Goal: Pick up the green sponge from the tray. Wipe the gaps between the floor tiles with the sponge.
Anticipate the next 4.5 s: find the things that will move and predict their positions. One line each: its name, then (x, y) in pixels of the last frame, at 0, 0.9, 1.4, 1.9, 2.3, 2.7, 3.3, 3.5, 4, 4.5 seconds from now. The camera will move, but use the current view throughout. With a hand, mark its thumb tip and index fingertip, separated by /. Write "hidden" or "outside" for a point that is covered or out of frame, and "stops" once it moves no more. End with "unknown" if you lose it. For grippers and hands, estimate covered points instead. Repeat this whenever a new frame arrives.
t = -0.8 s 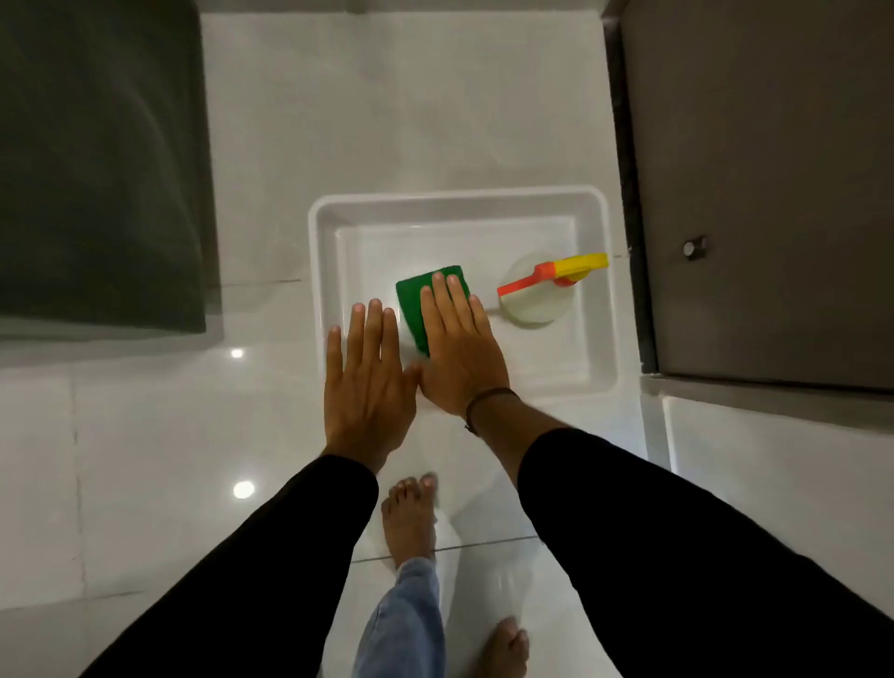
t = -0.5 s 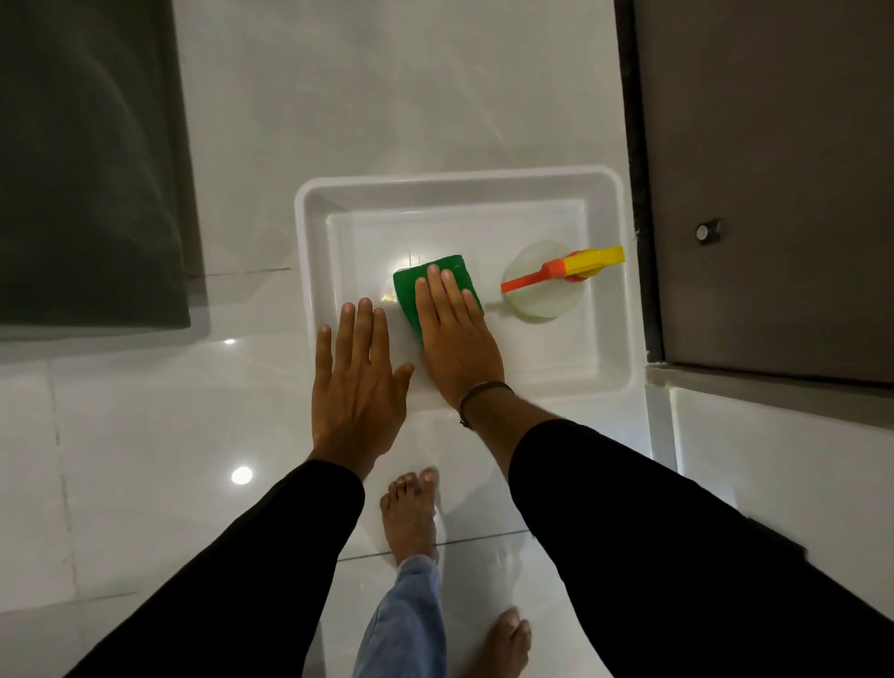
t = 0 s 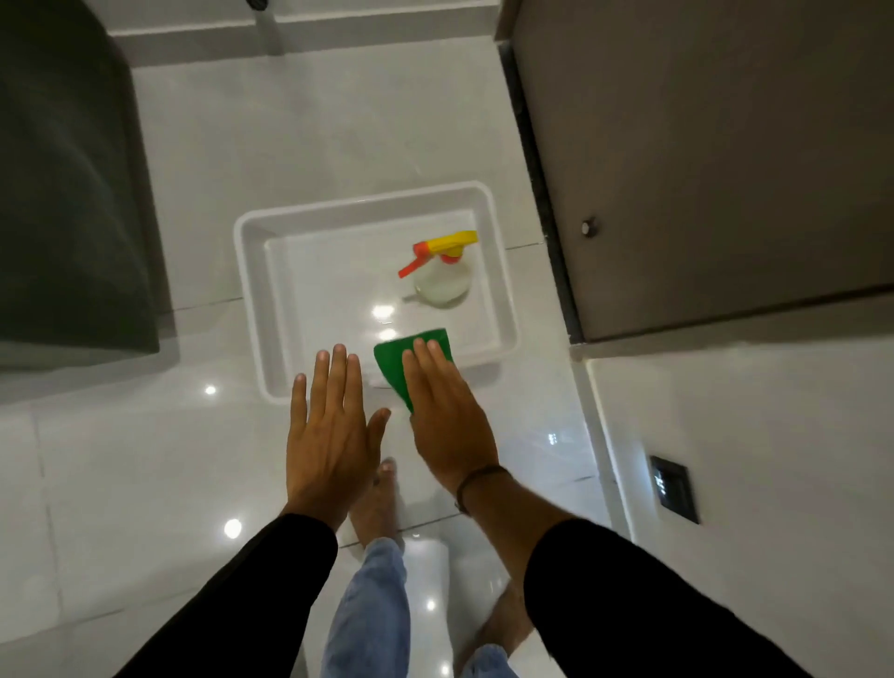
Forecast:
green sponge: (412, 363) (541, 442) (544, 427) (562, 412) (574, 458) (594, 535) (559, 402) (571, 448) (574, 464) (574, 465)
left hand: (383, 402)/(343, 358) (511, 452)/(496, 420) (504, 439)/(491, 410) stops
right hand: (418, 398)/(417, 353) (551, 462)/(546, 430) (525, 440)/(544, 413) (554, 422)/(562, 399) (572, 477)/(576, 449) (582, 546)/(593, 521) (560, 423)/(563, 394) (571, 474)/(576, 446) (568, 481)/(574, 453) (573, 491)/(580, 463)

